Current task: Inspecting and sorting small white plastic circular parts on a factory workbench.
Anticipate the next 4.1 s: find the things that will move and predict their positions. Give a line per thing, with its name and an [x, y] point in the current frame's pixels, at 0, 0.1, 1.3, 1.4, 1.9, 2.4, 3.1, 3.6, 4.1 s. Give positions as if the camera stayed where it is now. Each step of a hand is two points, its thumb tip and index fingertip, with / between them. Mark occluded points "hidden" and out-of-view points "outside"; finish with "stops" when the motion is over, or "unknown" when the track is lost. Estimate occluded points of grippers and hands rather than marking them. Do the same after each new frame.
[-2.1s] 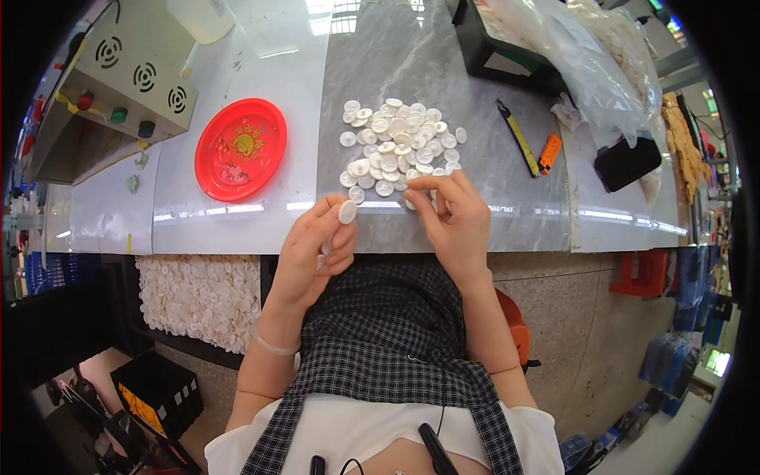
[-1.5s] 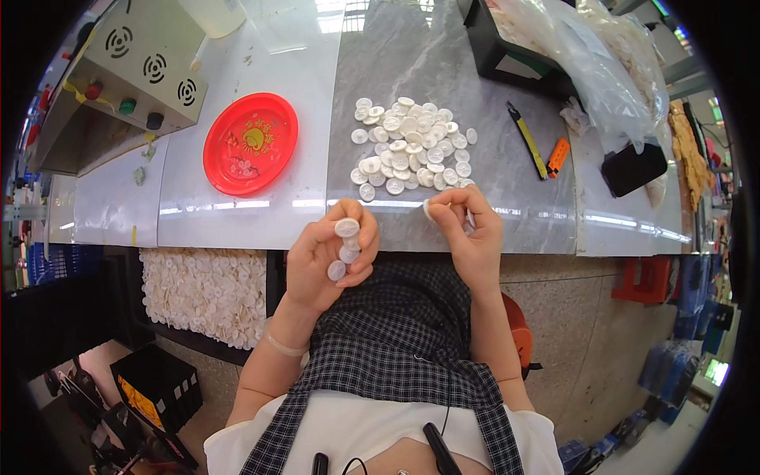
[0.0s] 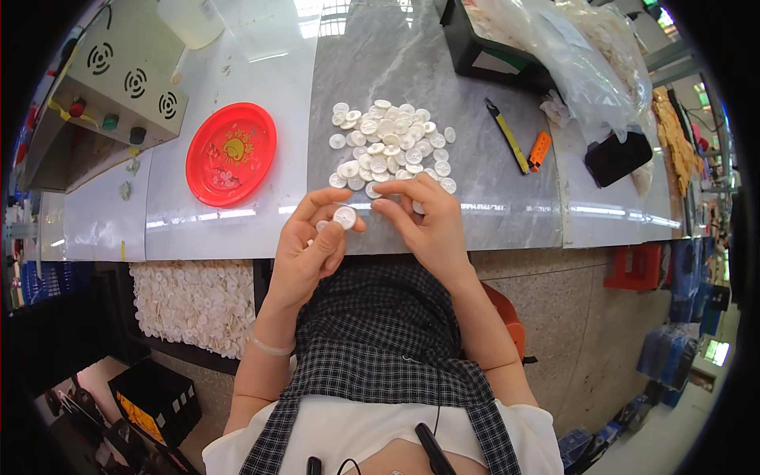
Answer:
white plastic disc: [373, 190] [375, 189] hidden hidden [397, 222] [406, 219] hidden hidden hidden
white plastic disc: hidden hidden [350, 168] [350, 168] [357, 176] [339, 205] [343, 214] [333, 214] hidden
handful of white discs: [321, 228] [323, 232] [298, 215] [312, 206] [321, 204] [325, 251] [331, 253] [319, 247] hidden
handful of white discs: [418, 207] [418, 208] [416, 235] [426, 225] [410, 236] [420, 233] hidden hidden hidden
left hand: [333, 215]/[344, 200] [336, 225]/[347, 205] [326, 194]/[333, 185] [344, 183]/[340, 171] [357, 183]/[346, 176] [315, 196]/[340, 220] [317, 202]/[344, 232] [315, 208]/[335, 219] [348, 205]/[334, 183]
right hand: [384, 205]/[384, 194] [376, 206]/[379, 190] [407, 208]/[405, 205] [405, 208]/[400, 203] [379, 235]/[378, 202] [386, 230]/[387, 214] [399, 185]/[398, 182] [390, 191]/[393, 182] [401, 198]/[394, 181]

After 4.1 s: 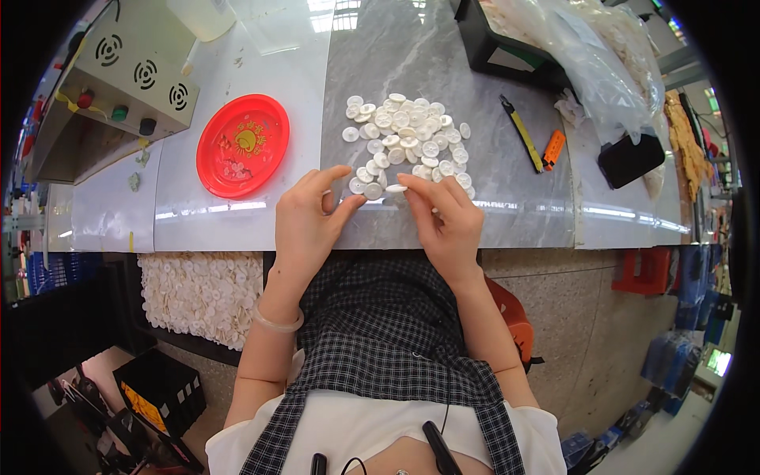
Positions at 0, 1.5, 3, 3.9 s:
white plastic disc: [395, 188] [408, 201] hidden hidden
white plastic disc: hidden hidden [371, 199] [344, 218]
handful of white discs: hidden [348, 250] [337, 216] [307, 227]
handful of white discs: hidden hidden [427, 204] [405, 207]
left hand: [360, 199]/[346, 177] [389, 268]/[380, 231] [377, 214]/[363, 192] [341, 221]/[334, 206]
right hand: [413, 194]/[406, 176] [402, 216]/[413, 190] [396, 194]/[397, 180] [376, 198]/[395, 177]

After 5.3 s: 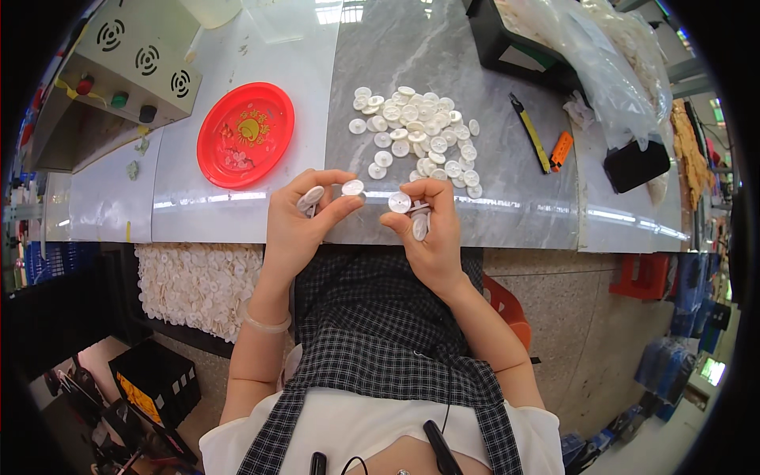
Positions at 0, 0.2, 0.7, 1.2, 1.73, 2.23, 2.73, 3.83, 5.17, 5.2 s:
white plastic disc: [353, 188] [351, 198] [368, 205] [372, 210] [359, 212] hidden hidden hidden hidden hidden
white plastic disc: [399, 202] [402, 202] [409, 199] [429, 184] [420, 180] hidden hidden hidden hidden hidden
handful of white discs: [310, 201] [315, 208] [336, 221] [338, 224] [324, 228] hidden hidden hidden hidden hidden
handful of white discs: [420, 221] [422, 222] [429, 221] [448, 210] [439, 213] hidden hidden hidden hidden hidden
pile of white discs: [418, 131] [418, 131] [418, 131] [418, 131] [418, 131] [418, 131] [418, 131] [414, 150] stops
left hand: [358, 202]/[349, 184] [352, 209]/[352, 192] [372, 219]/[369, 193] [377, 229]/[372, 200] [360, 226]/[361, 198] [142, 270]/[136, 252] [278, 210]/[265, 185] [363, 97]/[367, 80] [365, 236]/[396, 223] [364, 236]/[396, 224]
right hand: [380, 219]/[406, 190] [380, 220]/[407, 191] [392, 211]/[416, 186] [428, 188]/[427, 176] [425, 183]/[419, 175] [139, 276]/[143, 267] [327, 262]/[332, 251] [481, 142]/[482, 113] [412, 250]/[432, 208] [411, 250]/[431, 208]

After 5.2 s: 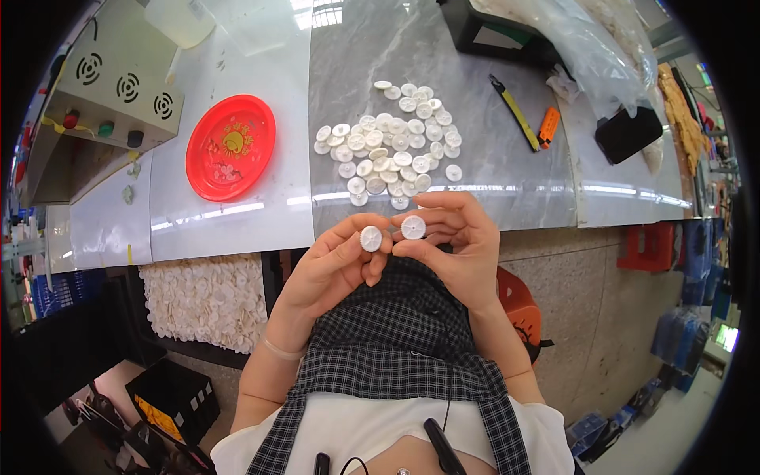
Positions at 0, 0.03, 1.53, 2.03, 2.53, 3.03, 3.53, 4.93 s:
white plastic disc: [454, 173] [454, 173] [452, 172] [465, 184] [468, 185] hidden hidden hidden
white plastic disc: [359, 198] [359, 198] [359, 198] [359, 198] [350, 189] [328, 191] [318, 196] [360, 232]
white plastic disc: hidden hidden [427, 207] [427, 207] [427, 207] [425, 208] [445, 204] hidden
handful of white discs: hidden hidden hidden hidden hidden [320, 228] [317, 232] [350, 247]
left hand: [353, 236]/[384, 220] [353, 236]/[384, 220] [354, 226]/[357, 212] [358, 206]/[352, 198] [350, 194]/[337, 194] [319, 180]/[335, 198] [311, 179]/[325, 199] [379, 250]/[384, 227]
right hand: [402, 245]/[417, 201] [401, 245]/[417, 201] [458, 179]/[466, 170] [471, 183]/[453, 184] [475, 184]/[460, 183] [433, 208]/[437, 198] [442, 202]/[448, 204] [406, 208]/[414, 205]

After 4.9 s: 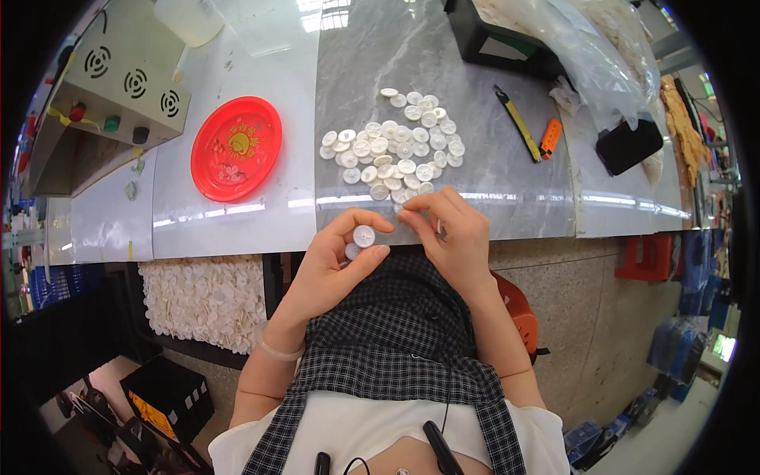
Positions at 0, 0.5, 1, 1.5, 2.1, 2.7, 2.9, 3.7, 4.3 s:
white plastic disc: [363, 236] [352, 225] hidden hidden hidden hidden hidden hidden hidden
white plastic disc: [400, 209] [401, 218] [467, 193] [463, 193] hidden hidden hidden hidden hidden
white plastic disc: [379, 191] [379, 191] [381, 194] [367, 199] [375, 240] hidden hidden hidden hidden
white plastic disc: hidden hidden hidden hidden [396, 196] [381, 194] [387, 198] [412, 204] [418, 202]
white plastic disc: hidden hidden hidden hidden hidden [326, 153] [326, 153] [333, 154] [343, 212]
handful of white discs: [353, 251] [347, 240] hidden hidden [344, 243] [319, 230] [294, 205] [308, 171] [331, 249]
handful of white discs: hidden hidden hidden hidden [454, 215] [421, 210] [412, 208] [423, 221] [431, 218]
left hand: [382, 254]/[386, 232] [378, 235]/[370, 231] [387, 207]/[376, 186] [371, 209]/[366, 199] [383, 256]/[371, 225] [345, 238]/[333, 212] [327, 195]/[318, 186] [327, 156]/[319, 158] [331, 205]/[351, 215]
right hand: [409, 213]/[417, 211] [405, 219]/[415, 216] [473, 182]/[463, 199] [470, 184]/[462, 198] [422, 204]/[423, 203] [380, 202]/[393, 192] [384, 204]/[396, 196] [397, 217]/[391, 180] [402, 219]/[403, 188]

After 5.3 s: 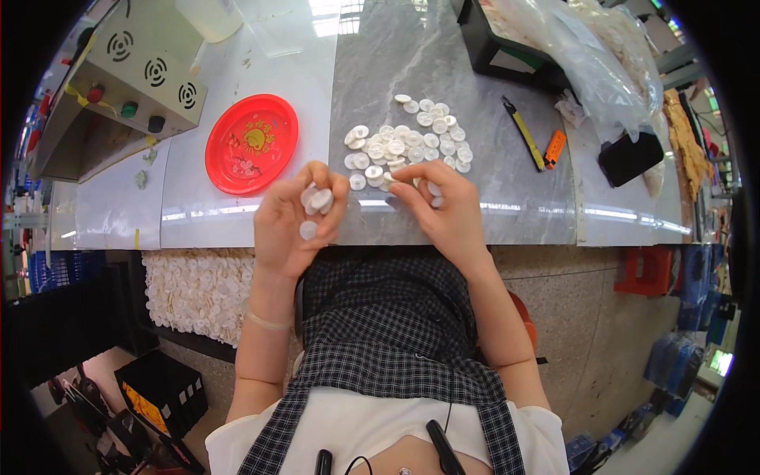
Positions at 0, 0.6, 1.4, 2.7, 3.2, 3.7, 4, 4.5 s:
handful of white discs: [315, 205] [322, 187] [330, 167] [338, 209] [174, 260] hidden hidden hidden
handful of white discs: [435, 195] [435, 196] [436, 197] [429, 217] [268, 273] hidden hidden hidden
white plastic disc: hidden hidden hidden hidden hidden hidden [372, 182] [408, 167]
left hand: [302, 171]/[318, 184] [356, 141]/[343, 134] [330, 139]/[350, 128] [288, 160]/[387, 171] [146, 251]/[177, 236] [251, 231]/[249, 215] [359, 187]/[356, 180] [352, 193]/[338, 189]
right hand: [397, 186]/[403, 183] [374, 172]/[383, 167] [449, 152]/[431, 156] [434, 185]/[426, 191] [266, 247]/[239, 258] [315, 275]/[312, 265] [382, 191]/[386, 184] [416, 172]/[397, 167]

